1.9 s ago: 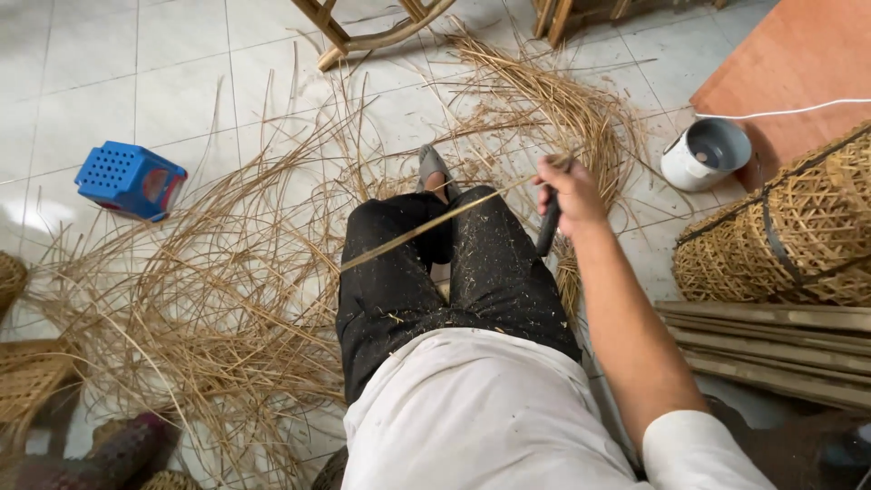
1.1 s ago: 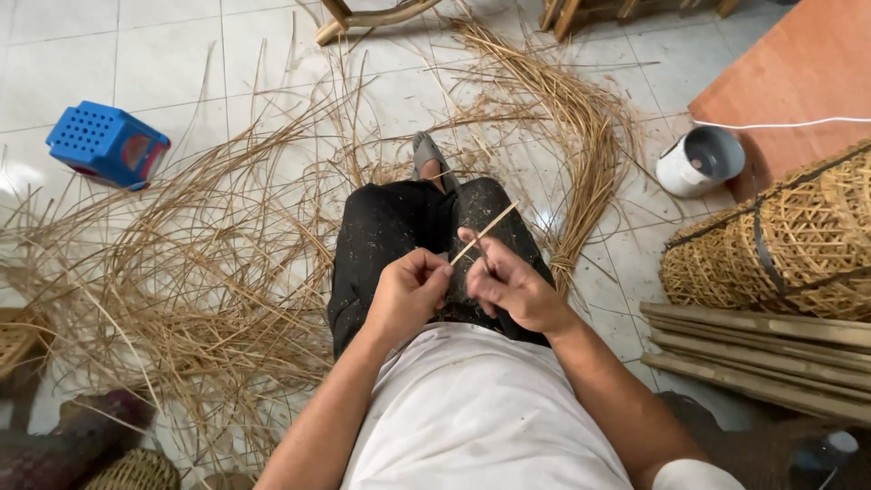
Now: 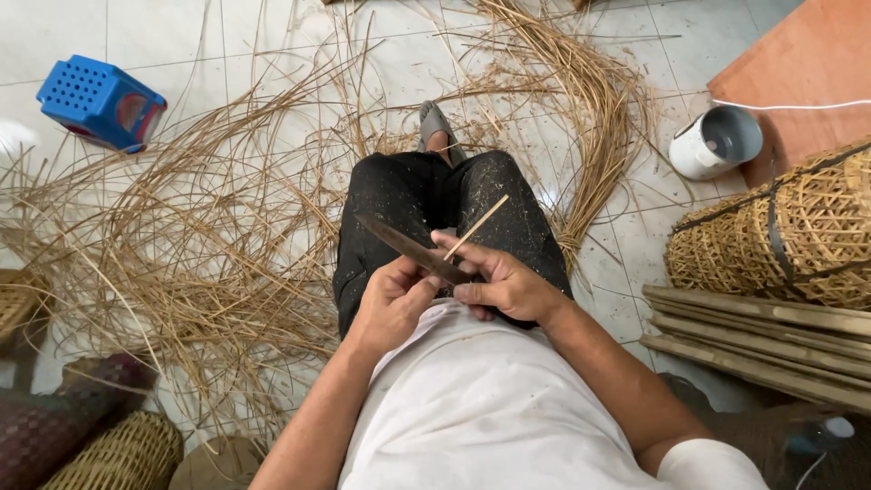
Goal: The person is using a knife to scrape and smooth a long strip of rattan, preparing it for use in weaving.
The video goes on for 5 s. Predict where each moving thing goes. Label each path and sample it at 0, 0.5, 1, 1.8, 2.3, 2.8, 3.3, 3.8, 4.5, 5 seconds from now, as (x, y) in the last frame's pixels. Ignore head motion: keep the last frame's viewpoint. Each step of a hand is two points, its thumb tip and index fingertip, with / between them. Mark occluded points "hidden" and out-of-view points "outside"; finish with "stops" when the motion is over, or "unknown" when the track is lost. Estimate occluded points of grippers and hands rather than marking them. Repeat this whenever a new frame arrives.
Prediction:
black-handled knife: (438, 265) (432, 255) (474, 235) (446, 273) (553, 245) (512, 261) (467, 257) (569, 229) (448, 271) (504, 256)
long thin rattan strip: (470, 234) (462, 230) (432, 219) (465, 236) (422, 242) (445, 241) (473, 231) (442, 221) (469, 230) (457, 221)
left hand: (444, 273)/(452, 280) (440, 274)/(438, 275) (407, 254)/(413, 251) (432, 269)/(436, 267) (393, 280)/(398, 279) (416, 279)/(419, 274) (426, 275)/(432, 271) (391, 286)/(394, 281) (421, 276)/(420, 268) (406, 276)/(405, 269)
right hand: (458, 291)/(437, 235) (454, 287)/(437, 239) (483, 261)/(480, 199) (469, 293)/(434, 246) (542, 238)/(506, 203) (514, 265)/(479, 223) (492, 273)/(459, 223) (564, 218)/(538, 166) (485, 290)/(449, 237) (517, 264)/(482, 209)

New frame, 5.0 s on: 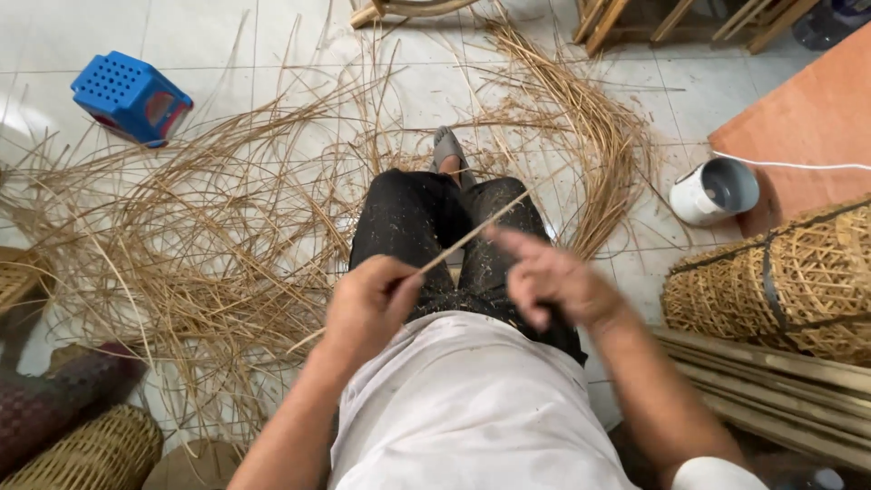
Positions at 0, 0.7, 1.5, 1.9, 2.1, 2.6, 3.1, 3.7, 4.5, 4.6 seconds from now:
black-handled knife: (514, 272) (480, 259) (632, 220) (583, 271) (497, 258) (463, 277) (596, 209) (691, 171) (551, 260) (478, 257)
long thin rattan strip: (471, 235) (513, 242) (471, 266) (440, 239) (546, 237) (529, 227) (460, 242) (415, 236) (521, 237) (485, 273)
left hand: (418, 284)/(417, 277) (441, 297)/(446, 293) (379, 318)/(382, 316) (399, 290)/(398, 283) (454, 287)/(457, 281) (446, 284)/(449, 283) (390, 302)/(392, 296) (351, 312)/(352, 317) (424, 280)/(424, 281) (440, 274)/(437, 275)
right hand: (526, 281)/(496, 226) (510, 289)/(483, 247) (630, 215)/(613, 173) (578, 285)/(543, 224) (512, 283)/(487, 239) (494, 294)/(462, 254) (598, 201)/(562, 198) (688, 178)/(666, 145) (542, 253)/(516, 207) (506, 286)/(472, 241)

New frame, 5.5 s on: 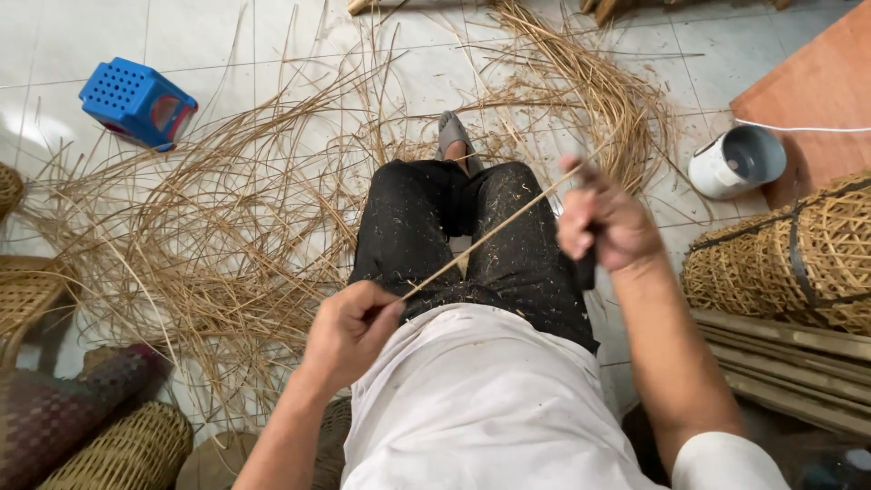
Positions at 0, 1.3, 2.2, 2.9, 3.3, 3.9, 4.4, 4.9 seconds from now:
black-handled knife: (588, 204) (548, 242) (601, 208) (633, 165) (474, 251) (605, 244) (566, 274) (530, 280)
long thin rattan strip: (497, 229) (486, 238) (520, 210) (437, 231) (494, 248) (446, 220) (490, 228) (511, 238)
left hand: (398, 312)/(400, 308) (424, 287)/(426, 286) (433, 284)/(429, 283) (378, 304)/(373, 299) (434, 305)/(435, 302) (399, 280)/(398, 280) (475, 282)/(465, 252) (492, 296)/(487, 270)
right hand: (582, 200)/(565, 156) (536, 241)/(515, 200) (606, 216)/(570, 172) (623, 177)/(593, 143) (506, 274)/(475, 243) (586, 294)/(558, 240) (543, 335)/(497, 274) (526, 344)/(481, 280)

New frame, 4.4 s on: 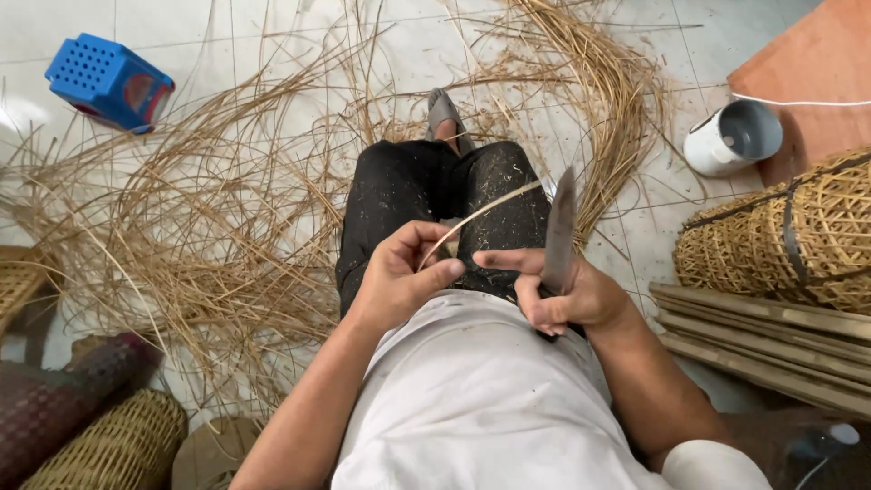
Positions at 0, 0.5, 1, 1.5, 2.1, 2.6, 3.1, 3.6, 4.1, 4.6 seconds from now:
black-handled knife: (557, 259) (520, 265) (505, 270) (507, 232) (563, 189) (556, 194) (526, 233) (509, 244) (547, 237) (519, 259)
long thin rattan strip: (479, 212) (500, 222) (513, 212) (487, 239) (461, 223) (506, 214) (505, 212) (505, 213) (456, 182) (499, 160)
left hand: (464, 268)/(453, 237) (481, 283)/(476, 256) (459, 267)/(469, 265) (428, 292)/(435, 300) (393, 295)/(399, 297) (400, 291)/(407, 297) (415, 298)/(418, 296) (427, 290)/(428, 288) (395, 263)/(396, 268) (417, 258)/(418, 262)
right hand: (533, 322)/(485, 259) (516, 330)/(470, 266) (528, 303)/(471, 261) (520, 256)/(491, 216) (560, 209)/(522, 169) (557, 213)/(524, 177) (526, 243)/(499, 201) (517, 244)/(482, 210) (565, 265)/(488, 229) (539, 284)/(468, 255)

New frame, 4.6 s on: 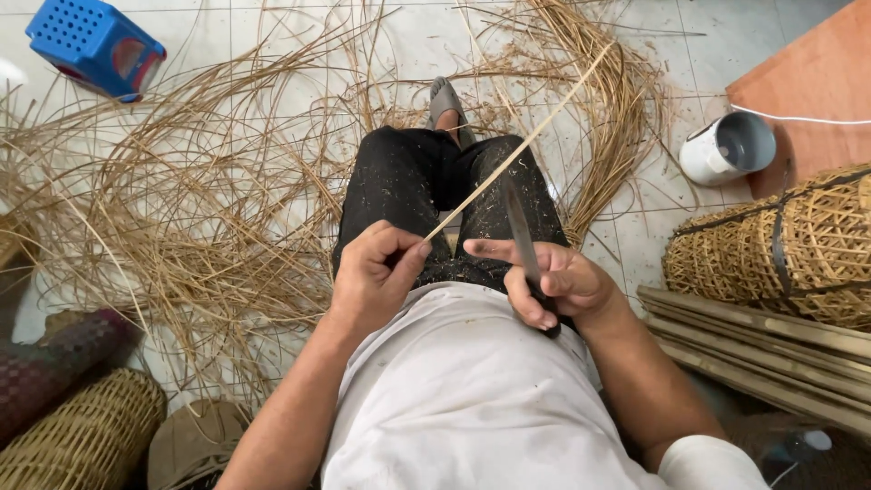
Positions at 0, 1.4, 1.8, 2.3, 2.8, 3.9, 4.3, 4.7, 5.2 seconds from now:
black-handled knife: (527, 256) (615, 144) (557, 217) (480, 250) (480, 267) (611, 183) (544, 228) (545, 204) (561, 185)
long thin rattan strip: (513, 155) (522, 186) (526, 200) (507, 211) (508, 237) (471, 227) (525, 215) (516, 205) (485, 221)
left hand: (424, 249)/(425, 253) (396, 281)/(398, 279) (411, 289)/(417, 287) (441, 264)/(442, 262) (431, 267)/(433, 267) (379, 283)/(383, 281) (423, 270)/(431, 276) (409, 279)/(414, 276) (403, 292)/(411, 284)
right hand: (546, 282)/(474, 249) (601, 171)/(569, 132) (553, 214)/(519, 183) (499, 259)/(459, 225) (490, 266)/(450, 238) (616, 195)/(566, 156) (534, 232)/(496, 201) (548, 220)/(502, 179) (562, 202)/(527, 167)

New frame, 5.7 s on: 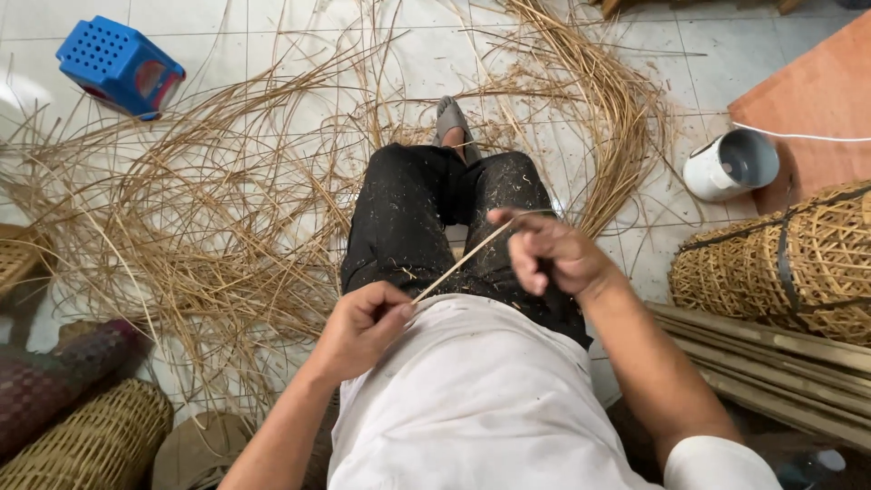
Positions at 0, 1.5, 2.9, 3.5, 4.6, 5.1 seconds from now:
black-handled knife: (536, 238) (554, 245) (476, 276) (532, 261) (570, 186) (495, 246)
long thin rattan strip: (478, 249) (491, 203) (491, 235) (499, 242) (495, 239) (492, 247)
left hand: (409, 314)/(417, 312) (403, 300)/(410, 301) (439, 285)/(438, 284) (414, 307)/(418, 306) (406, 304)/(410, 305) (422, 309)/(426, 306)
right hand: (528, 239)/(497, 209) (549, 225)/(509, 204) (495, 282)/(457, 248) (528, 251)/(485, 220) (572, 207)/(535, 174) (519, 259)/(489, 227)

